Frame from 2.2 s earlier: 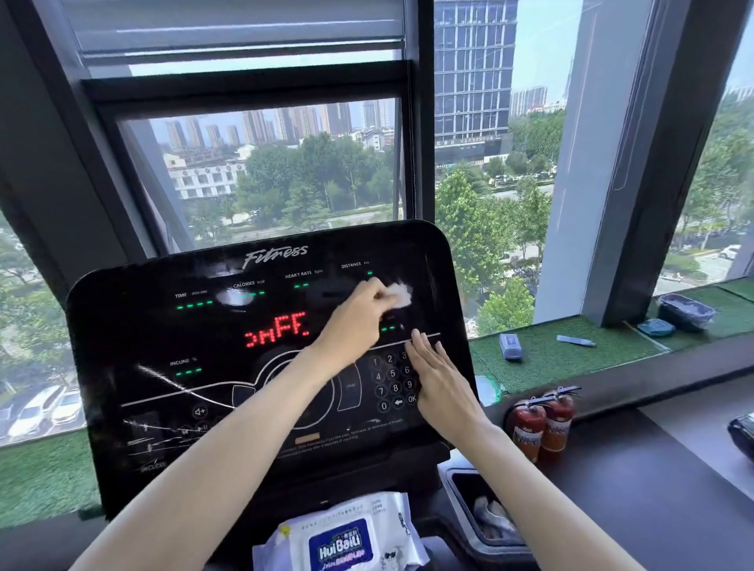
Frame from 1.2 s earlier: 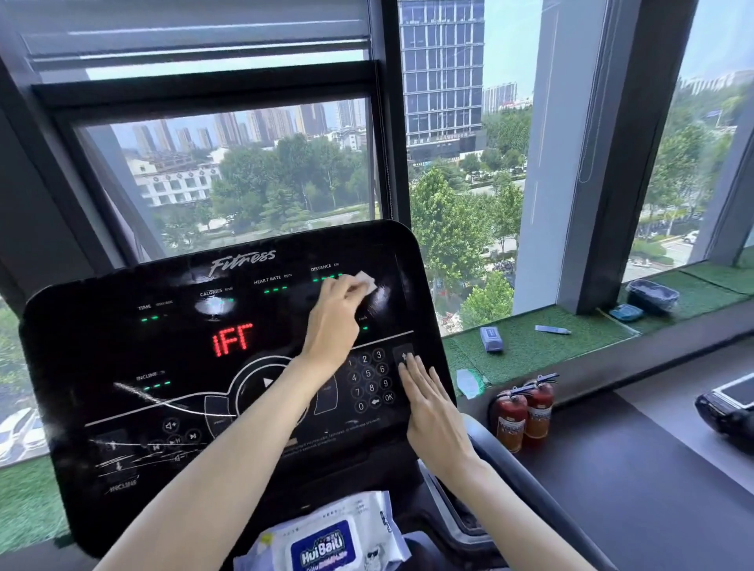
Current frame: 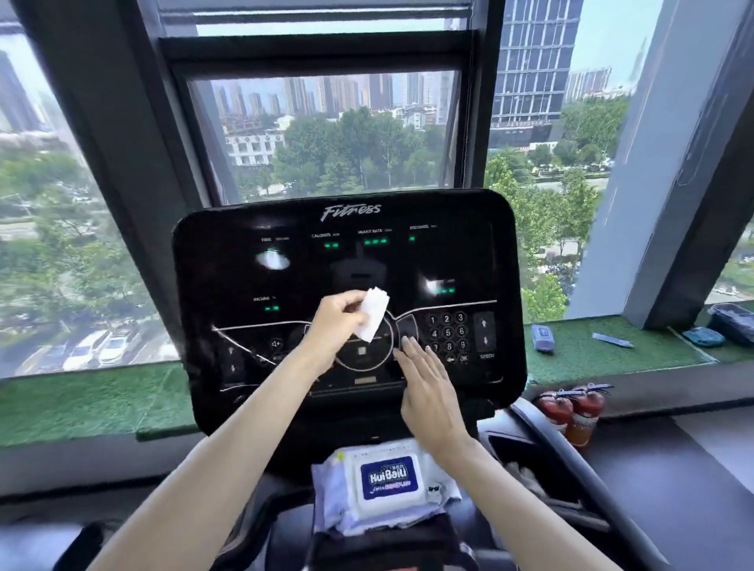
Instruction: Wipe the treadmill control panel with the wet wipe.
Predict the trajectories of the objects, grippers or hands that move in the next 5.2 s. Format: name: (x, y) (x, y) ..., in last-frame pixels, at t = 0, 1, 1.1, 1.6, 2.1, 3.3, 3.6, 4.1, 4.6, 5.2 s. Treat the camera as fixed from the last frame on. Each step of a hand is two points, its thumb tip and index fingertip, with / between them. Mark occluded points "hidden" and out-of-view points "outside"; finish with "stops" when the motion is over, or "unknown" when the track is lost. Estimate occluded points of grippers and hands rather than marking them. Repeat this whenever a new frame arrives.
white wet wipe: (371, 313) (216, 325) (222, 326) (281, 334) (255, 328) (266, 379) (290, 380) (297, 370) (304, 368) (292, 351)
left hand: (365, 320)/(380, 300) (217, 356)/(214, 318) (232, 359)/(222, 317) (266, 356)/(278, 329) (256, 355)/(260, 322) (255, 398)/(262, 397) (282, 397)/(287, 397) (280, 391)/(291, 373) (287, 397)/(303, 375) (275, 383)/(291, 363)
right hand: (417, 391)/(400, 353) (347, 452)/(324, 393) (347, 448)/(323, 393) (342, 438)/(323, 391) (337, 443)/(322, 388) (341, 441)/(318, 394) (339, 445)/(320, 393) (366, 442)/(345, 397) (378, 452)/(359, 402) (377, 449)/(358, 403)

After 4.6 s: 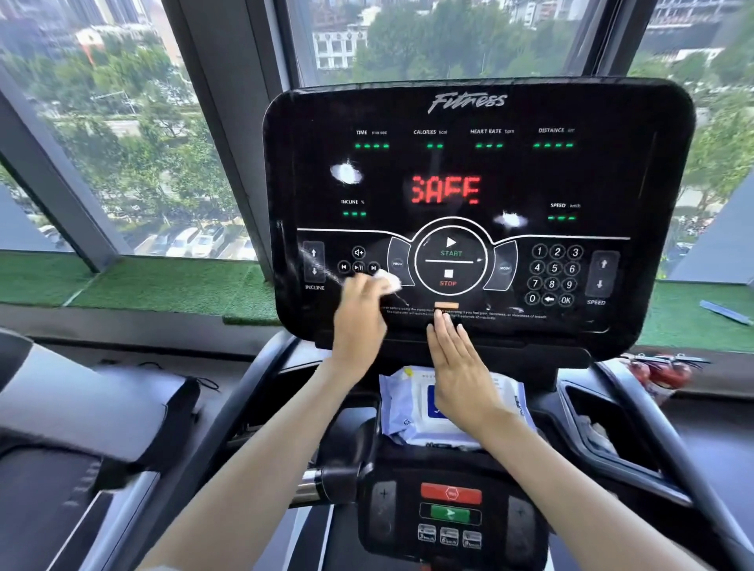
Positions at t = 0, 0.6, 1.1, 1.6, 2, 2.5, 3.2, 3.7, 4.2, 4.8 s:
white wet wipe: (388, 281) (377, 262) (413, 300) (411, 291) (404, 262) (433, 324) (430, 268) (421, 221) (451, 274) (423, 202)
left hand: (368, 307)/(386, 288) (357, 291)/(375, 274) (379, 314)/(409, 303) (381, 305)/(407, 297) (384, 286)/(402, 274) (398, 326)/(427, 327) (399, 289)/(433, 268) (399, 242)/(425, 224) (415, 287)/(454, 273) (408, 233)/(430, 204)
right hand: (452, 376)/(439, 325) (452, 374)/(438, 326) (453, 376)/(438, 328) (477, 380)/(460, 325) (472, 384)/(458, 330) (468, 384)/(458, 335) (470, 361)/(450, 352) (470, 363)/(451, 353) (472, 365)/(452, 353) (488, 378)/(470, 320)

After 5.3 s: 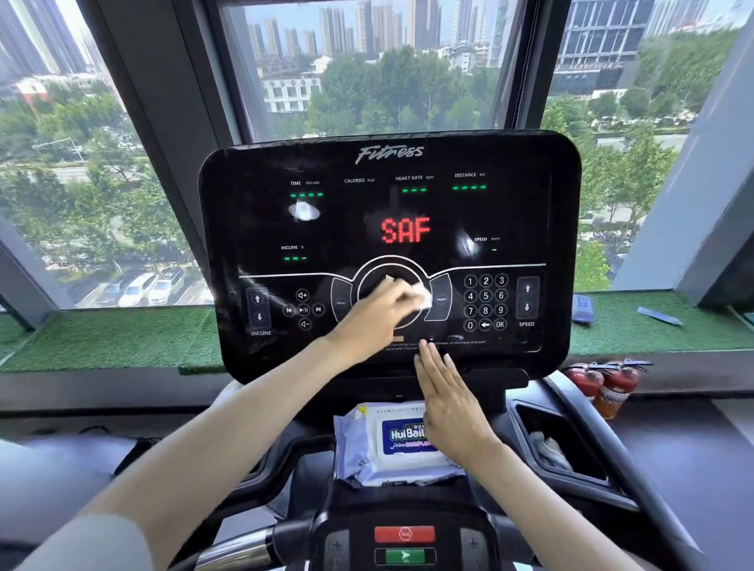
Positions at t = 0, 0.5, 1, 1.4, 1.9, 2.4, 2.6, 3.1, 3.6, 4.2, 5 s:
white wet wipe: (418, 297) (423, 282) (425, 292) (416, 298) (402, 341) (368, 304) (415, 355) (431, 359) (433, 349) (436, 356) (443, 300)
left hand: (385, 313)/(423, 295) (387, 298)/(423, 285) (389, 308)/(427, 294) (382, 319)/(417, 300) (366, 351)/(402, 339) (349, 328)/(371, 307) (380, 368)/(415, 354) (399, 362)/(433, 357) (391, 359)/(427, 352) (397, 361)/(434, 357) (403, 321)/(439, 304)
right hand: (440, 415)/(425, 359) (440, 414)/(427, 360) (441, 414)/(427, 360) (441, 416)/(427, 358) (448, 409)/(430, 358) (468, 413)/(447, 365) (467, 411)/(448, 368) (464, 410)/(450, 367) (488, 411)/(467, 370) (483, 410)/(466, 371) (479, 399)/(471, 372)

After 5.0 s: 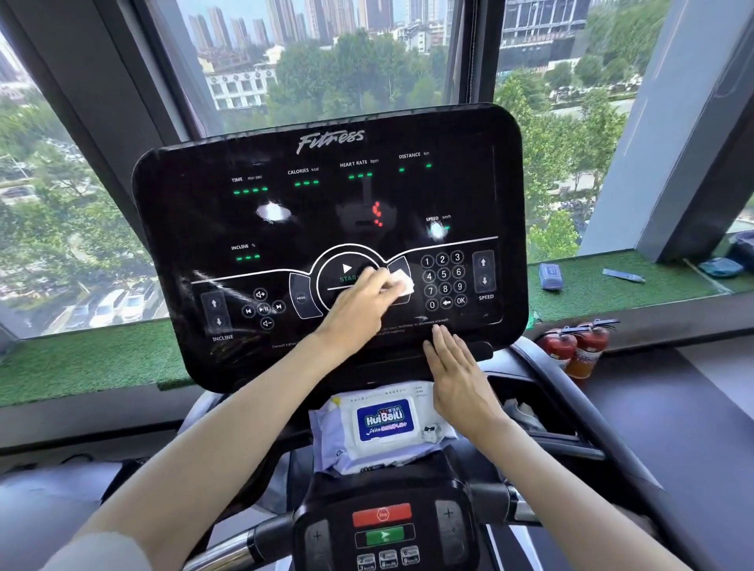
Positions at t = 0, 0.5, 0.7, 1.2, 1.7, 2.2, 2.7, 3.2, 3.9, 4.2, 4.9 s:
white wet wipe: (402, 283) (384, 233) (435, 307) (408, 223) (449, 242) (479, 298) (468, 289) (479, 294) (441, 322) (440, 327) (419, 268)
left hand: (365, 308)/(399, 287) (367, 270)/(390, 238) (399, 320)/(434, 305) (389, 259)/(411, 226) (415, 269)/(453, 246) (444, 302)/(480, 299) (432, 288)/(469, 288) (445, 287)/(473, 295) (401, 325)/(439, 324) (400, 333)/(440, 324) (393, 298)/(425, 275)
right hand: (447, 375)/(439, 350) (468, 370)/(456, 334) (465, 374)/(456, 337) (466, 390)/(454, 339) (465, 391)/(454, 339) (464, 393)/(454, 343) (470, 384)/(460, 339) (482, 404)/(476, 351) (481, 402)/(469, 355) (477, 392)/(470, 354) (472, 386)/(466, 352)

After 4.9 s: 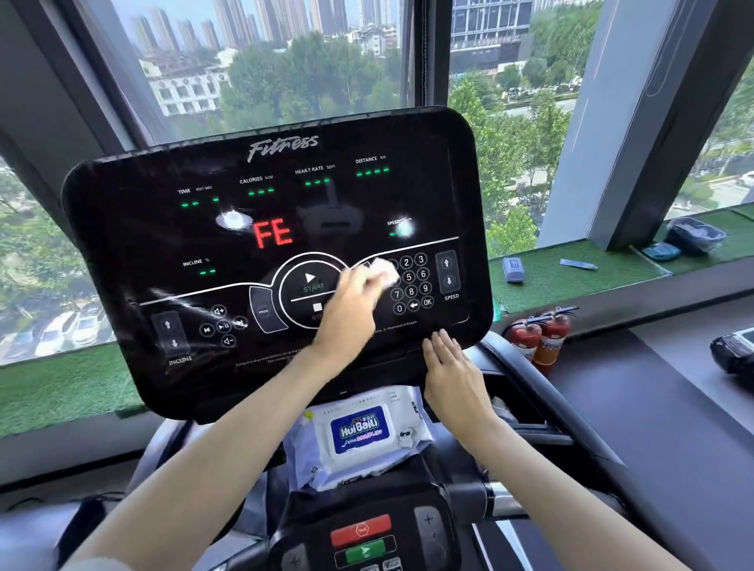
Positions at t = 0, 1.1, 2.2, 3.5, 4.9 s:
white wet wipe: (384, 272) (429, 290) (464, 319) (145, 366) (464, 307)
left hand: (360, 304)/(390, 279) (387, 306)/(426, 294) (455, 320)/(449, 323) (123, 387)/(160, 354) (452, 305)/(455, 306)
right hand: (444, 386)/(436, 352) (472, 378)/(459, 345) (483, 366)/(476, 331) (297, 409)/(281, 382) (471, 353)/(458, 337)

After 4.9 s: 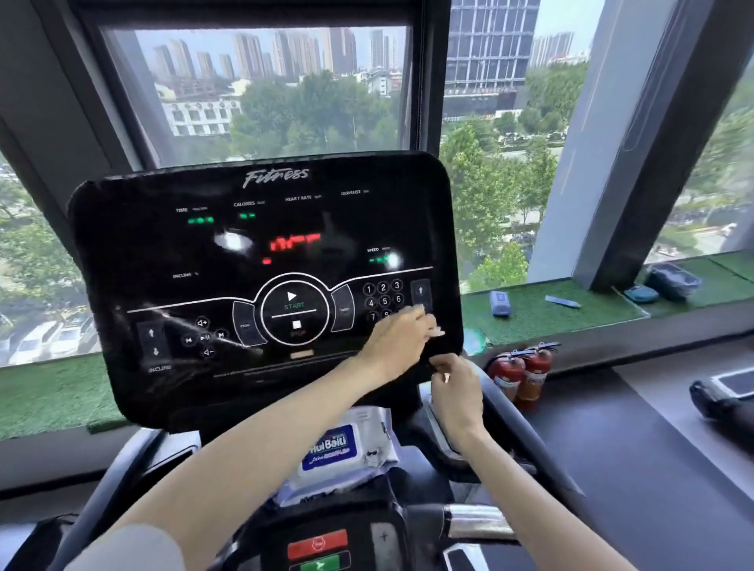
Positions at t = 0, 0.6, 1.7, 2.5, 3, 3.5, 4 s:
white wet wipe: (435, 331) (298, 229) (267, 335) (273, 345) (258, 321) (261, 321) (92, 241)
left hand: (424, 328)/(427, 330) (285, 234)/(291, 229) (273, 322)/(267, 298) (268, 335)/(273, 331) (235, 298)/(245, 298) (254, 314)/(246, 297) (96, 249)/(104, 248)
right hand: (440, 376)/(429, 360) (429, 347)/(415, 334) (273, 312)/(276, 311) (271, 333)/(276, 329) (274, 333)/(273, 307) (261, 321)/(265, 333) (282, 309)/(278, 281)

